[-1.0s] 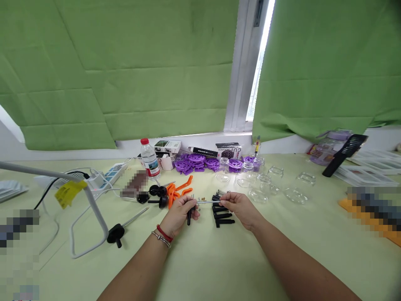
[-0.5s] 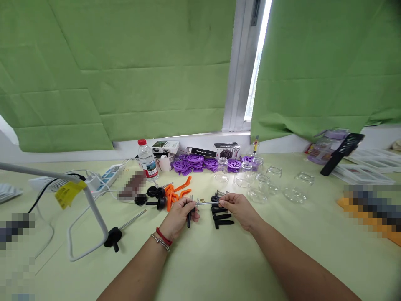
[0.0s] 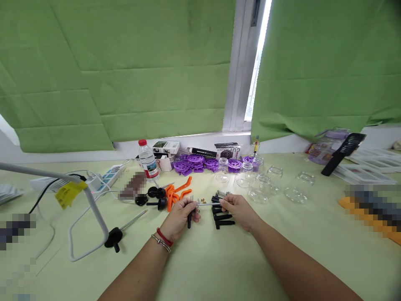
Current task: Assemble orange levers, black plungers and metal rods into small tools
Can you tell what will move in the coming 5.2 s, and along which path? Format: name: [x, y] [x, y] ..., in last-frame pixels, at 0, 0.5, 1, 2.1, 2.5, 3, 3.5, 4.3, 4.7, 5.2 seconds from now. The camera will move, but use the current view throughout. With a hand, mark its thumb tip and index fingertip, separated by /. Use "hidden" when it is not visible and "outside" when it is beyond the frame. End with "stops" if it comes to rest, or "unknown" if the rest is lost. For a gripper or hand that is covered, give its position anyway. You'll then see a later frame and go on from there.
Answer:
right hand: [220, 200]/[223, 209] [219, 198]/[222, 210] [218, 203]/[220, 204] [219, 199]/[223, 210] [218, 202]/[218, 200] [219, 201]/[221, 206] [219, 199]/[219, 205] [219, 200]/[221, 209] [219, 200]/[218, 202] [219, 202]/[220, 205]

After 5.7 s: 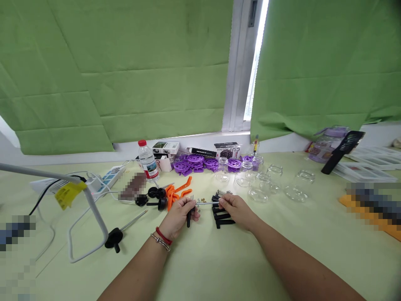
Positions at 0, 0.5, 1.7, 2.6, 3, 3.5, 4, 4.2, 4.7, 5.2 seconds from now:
black plunger with metal rod: [192, 211] [191, 211] [191, 211] [190, 210] [145, 224] [126, 234] hidden hidden hidden [125, 238]
black plunger with metal rod: [160, 194] [160, 194] [160, 194] [160, 194] [160, 194] [160, 194] [160, 195] [160, 196] [161, 190] [184, 192]
left hand: [198, 200]/[196, 205] [198, 199]/[196, 205] [198, 199]/[196, 204] [201, 213]/[193, 213] [148, 219]/[146, 222] [134, 228]/[131, 232] [166, 193]/[165, 190] [164, 192]/[165, 191] [167, 187]/[165, 186] [178, 186]/[183, 187]
right hand: [219, 199]/[221, 209] [220, 202]/[220, 204] [220, 202]/[221, 207] [220, 202]/[219, 207] [219, 203]/[217, 206] [219, 204]/[218, 210] [218, 205]/[218, 211] [218, 205]/[218, 211] [218, 206]/[217, 211] [217, 205]/[213, 206]

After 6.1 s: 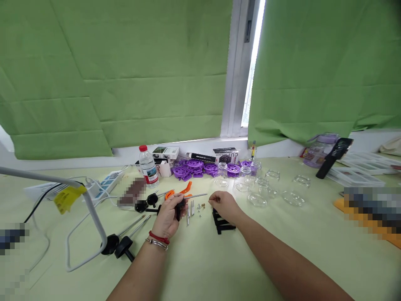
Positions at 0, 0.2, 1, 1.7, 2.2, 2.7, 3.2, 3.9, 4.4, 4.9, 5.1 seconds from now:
black plunger with metal rod: [181, 203] [184, 206] [191, 210] [195, 212] stops
left hand: [184, 196]/[182, 196] [188, 200]/[186, 199] [196, 205]/[194, 202] [199, 206]/[200, 205] stops
right hand: [210, 201]/[209, 204] [219, 202]/[219, 202] [221, 207]/[221, 208] [222, 205]/[222, 206] [223, 206]/[222, 208] [223, 206]/[223, 210] [223, 204]/[226, 213] [223, 201]/[226, 214] [223, 201]/[221, 207] [222, 203]/[224, 212] [223, 201]/[225, 213]

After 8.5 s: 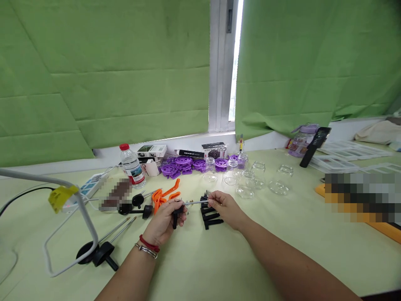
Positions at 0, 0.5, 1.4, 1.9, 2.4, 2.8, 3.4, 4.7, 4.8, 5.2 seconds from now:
black plunger with metal rod: [178, 211] [178, 211] [177, 210] [178, 211] [178, 211] [178, 212] [178, 212] [117, 245] [117, 249] [121, 249]
left hand: [184, 201]/[183, 204] [185, 202]/[184, 204] [184, 201]/[183, 204] [184, 201]/[184, 204] [184, 202]/[183, 205] [184, 201]/[183, 204] [184, 202]/[185, 205] [126, 238]/[122, 243] [127, 241]/[123, 248] [124, 240]/[127, 238]
right hand: [209, 200]/[209, 204] [209, 198]/[210, 207] [208, 202]/[208, 201] [208, 200]/[209, 204] [208, 199]/[210, 207] [208, 200]/[210, 209] [208, 200]/[210, 210] [206, 204]/[207, 213] stops

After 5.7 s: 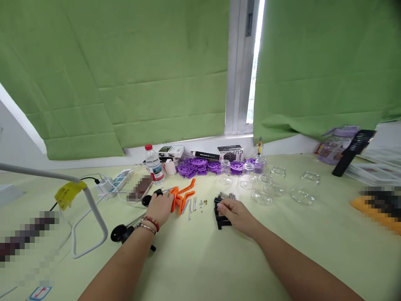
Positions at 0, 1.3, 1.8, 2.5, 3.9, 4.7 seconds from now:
black plunger with metal rod: [165, 203] [178, 196] [179, 196] [189, 205] stops
left hand: [167, 203]/[173, 203] [175, 192]/[179, 191] [175, 190]/[180, 192] [193, 196]/[194, 198] stops
right hand: [219, 204]/[221, 214] [208, 205]/[207, 205] [206, 201]/[207, 204] [219, 200]/[222, 199] stops

